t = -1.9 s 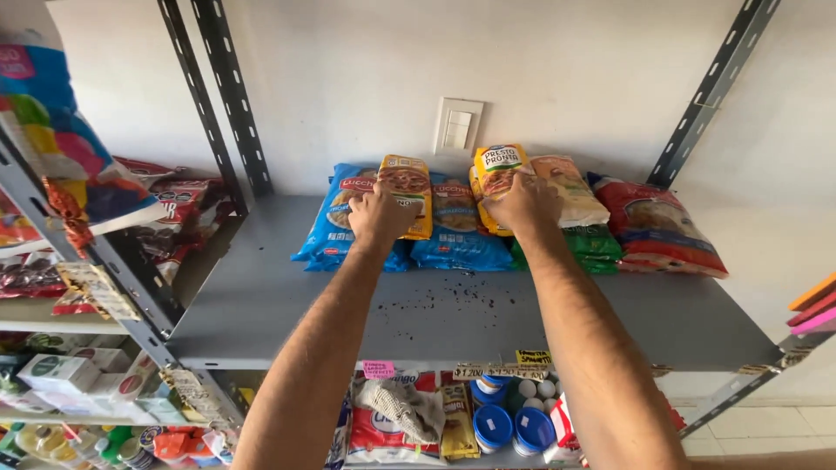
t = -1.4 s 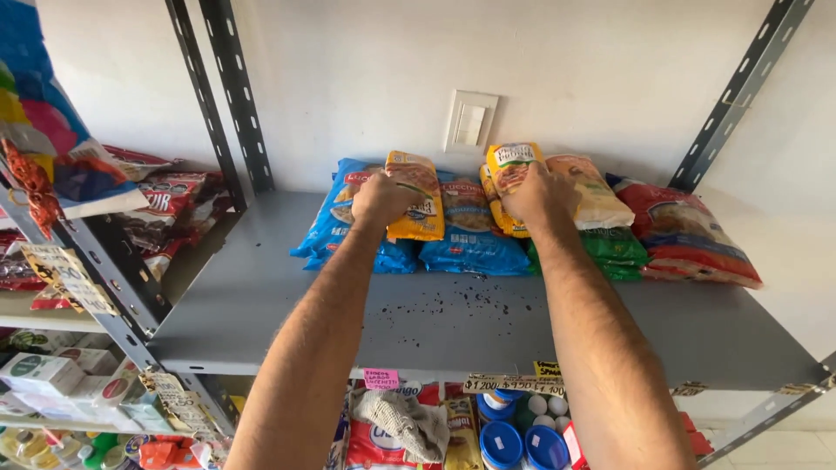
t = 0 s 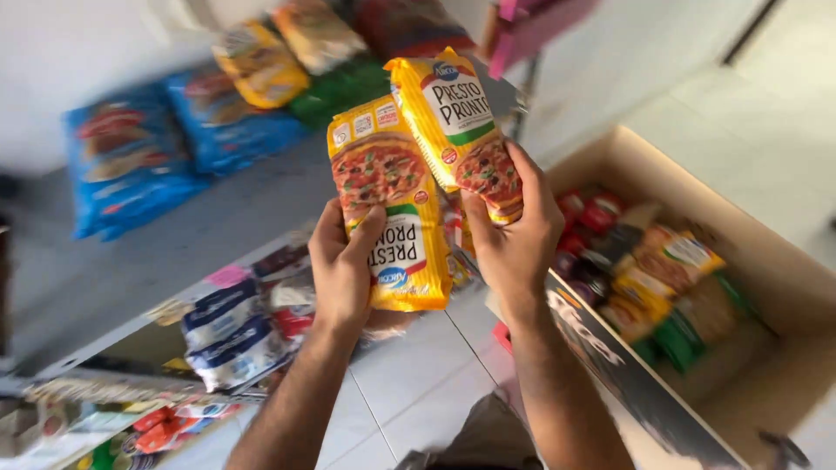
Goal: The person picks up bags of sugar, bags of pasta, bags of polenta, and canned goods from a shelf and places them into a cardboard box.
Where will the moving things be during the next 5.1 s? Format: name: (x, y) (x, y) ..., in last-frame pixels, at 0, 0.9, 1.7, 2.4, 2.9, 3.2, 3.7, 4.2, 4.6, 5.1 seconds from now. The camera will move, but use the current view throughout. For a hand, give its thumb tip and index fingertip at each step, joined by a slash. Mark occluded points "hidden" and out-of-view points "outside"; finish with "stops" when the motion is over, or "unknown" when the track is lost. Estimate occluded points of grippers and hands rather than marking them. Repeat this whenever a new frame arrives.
yellow Presto Pronta polenta bag: (388, 206) (721, 343) (690, 407) (720, 386) (697, 390) stops
yellow Presto Pronta polenta bag: (457, 131) (825, 322) (784, 329) (800, 326) (761, 339) stops
left hand: (380, 207)/(379, 198) (715, 343)/(707, 332) (666, 404)/(669, 400) (708, 385)/(701, 375) (669, 288)/(663, 258) (579, 266)/(563, 231) (340, 291)/(313, 264) (140, 252)/(113, 246) (60, 196)/(40, 206) (67, 178)/(74, 182)
right hand: (472, 188)/(511, 144) (806, 345)/outside (779, 353)/(809, 345) (743, 323)/(779, 321) (689, 205)/(711, 176) (555, 205)/(560, 167) (331, 248)/(318, 212) (193, 233)/(190, 198) (130, 175)/(149, 142) (122, 153)/(161, 132)

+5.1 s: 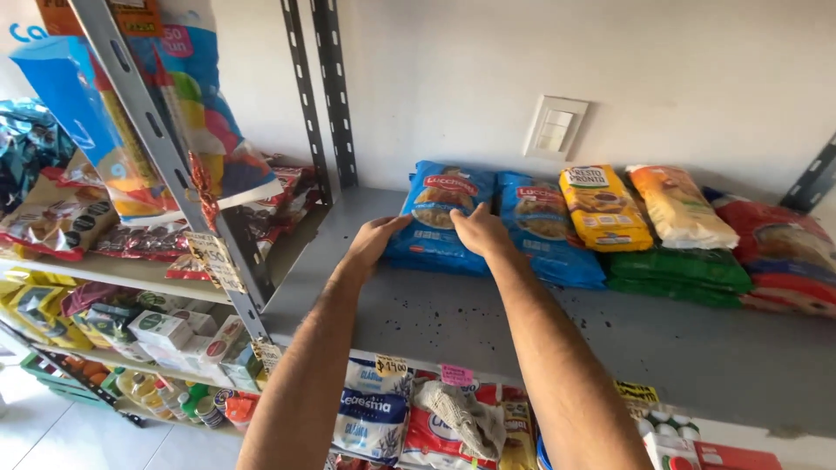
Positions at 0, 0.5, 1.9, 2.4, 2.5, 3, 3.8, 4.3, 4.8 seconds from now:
blue Lucchetti mostachol pasta bag: (441, 209) (424, 230) outside outside outside outside hidden hidden outside
blue Lucchetti mostachol pasta bag: (434, 260) (425, 286) outside outside outside outside outside outside outside
left hand: (418, 212)/(409, 213) (415, 216)/(400, 229) outside/(577, 457) outside outside outside outside outside unknown
right hand: (452, 212)/(479, 211) (433, 220)/(466, 221) outside/(688, 398) outside outside outside unknown

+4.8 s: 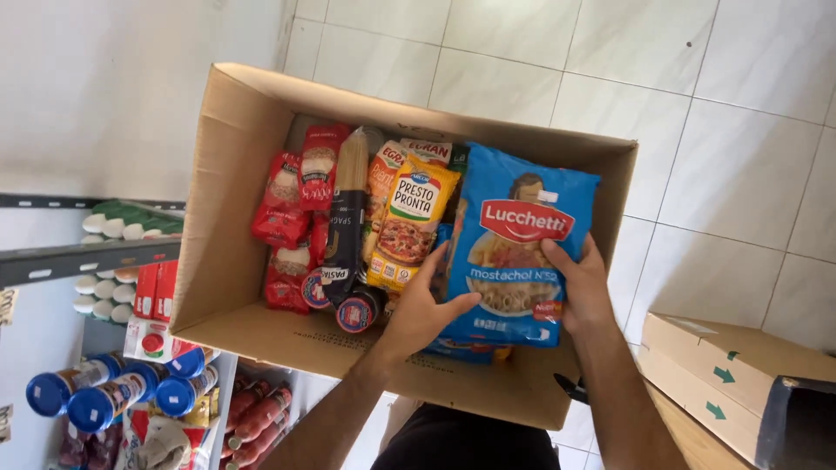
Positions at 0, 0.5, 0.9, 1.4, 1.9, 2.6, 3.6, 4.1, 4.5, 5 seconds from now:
blue Lucchetti mostachol pasta bag: (520, 248) (516, 225) (517, 206) stops
left hand: (488, 294)/(452, 242) (474, 269)/(468, 230) (448, 295)/(435, 255) outside/(236, 437) outside outside outside outside outside outside
right hand: (536, 246)/(554, 224) (525, 232)/(567, 203) (447, 251)/(455, 210) (234, 420)/(191, 384) outside outside outside outside outside outside

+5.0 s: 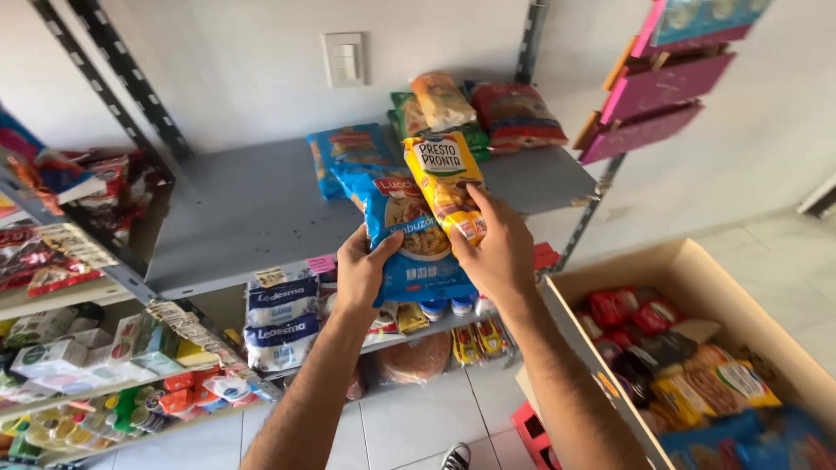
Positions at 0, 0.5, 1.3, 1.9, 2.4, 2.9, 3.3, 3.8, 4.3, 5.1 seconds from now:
blue Lucchetti tirabuzón pasta bag: (408, 232) (570, 299) (792, 439) outside outside outside stops
yellow Presto Pronta polenta bag: (448, 185) (610, 273) outside outside (807, 419) (774, 420) stops
left hand: (404, 226)/(401, 220) (574, 301)/(558, 300) (789, 459)/(791, 441) outside outside/(705, 467) (697, 455)/(686, 438) (657, 392)/(653, 363) (487, 331)/(476, 306) (351, 220)/(337, 209) (337, 157)/(314, 162)
right hand: (453, 231)/(470, 188) (609, 328)/(644, 289) outside outside (790, 419)/(831, 424) (748, 396)/(789, 392) (673, 324)/(695, 302) (486, 292)/(492, 259) (377, 215)/(386, 192) (354, 158)/(375, 145)

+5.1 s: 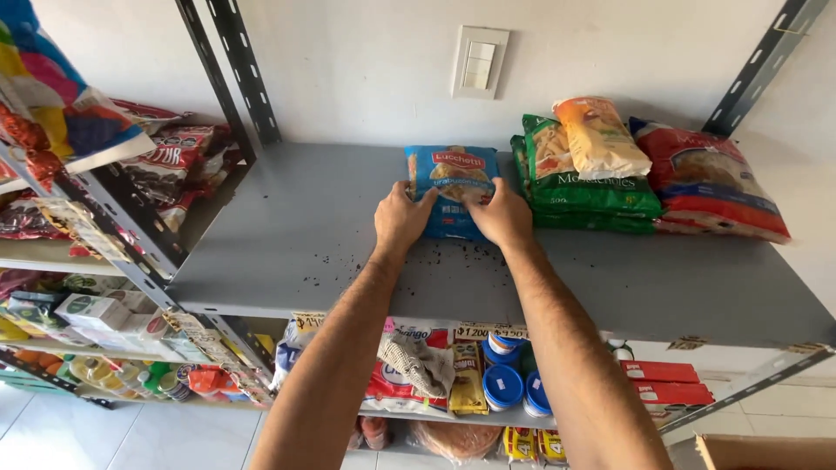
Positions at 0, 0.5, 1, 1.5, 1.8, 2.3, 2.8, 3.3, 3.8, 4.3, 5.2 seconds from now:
blue Lucchetti tirabuzón pasta bag: (453, 187) (440, 220) (522, 329) outside outside outside outside outside stops
left hand: (439, 186)/(410, 184) (437, 205)/(421, 211) (495, 333)/(482, 294) outside outside outside outside outside (671, 446)/(662, 377) (608, 229)/(576, 194) (622, 150)/(580, 125)
right hand: (461, 194)/(492, 181) (443, 219)/(469, 181) (543, 360)/(592, 277) outside outside outside outside outside (679, 423)/(697, 388) (629, 230)/(650, 197) (616, 147)/(621, 133)

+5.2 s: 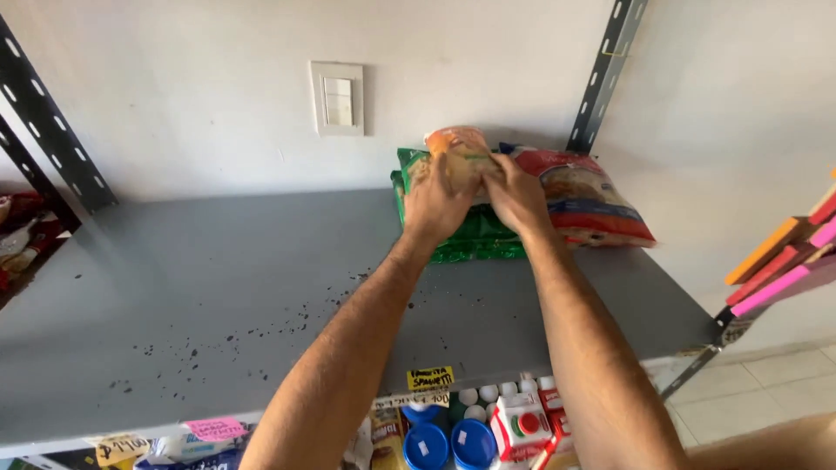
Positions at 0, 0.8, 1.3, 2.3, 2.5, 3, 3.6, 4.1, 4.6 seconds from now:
orange Egran polenta bag: (461, 159) (467, 186) (551, 366) outside outside outside outside outside hidden
left hand: (485, 175)/(447, 155) (467, 216)/(430, 161) (532, 434)/(463, 318) outside outside outside outside outside/(523, 422) (460, 299)/(428, 263)
right hand: (481, 173)/(487, 159) (508, 170)/(516, 153) (594, 420)/(613, 326) outside outside outside outside (569, 412)/(573, 359) (508, 261)/(524, 231)

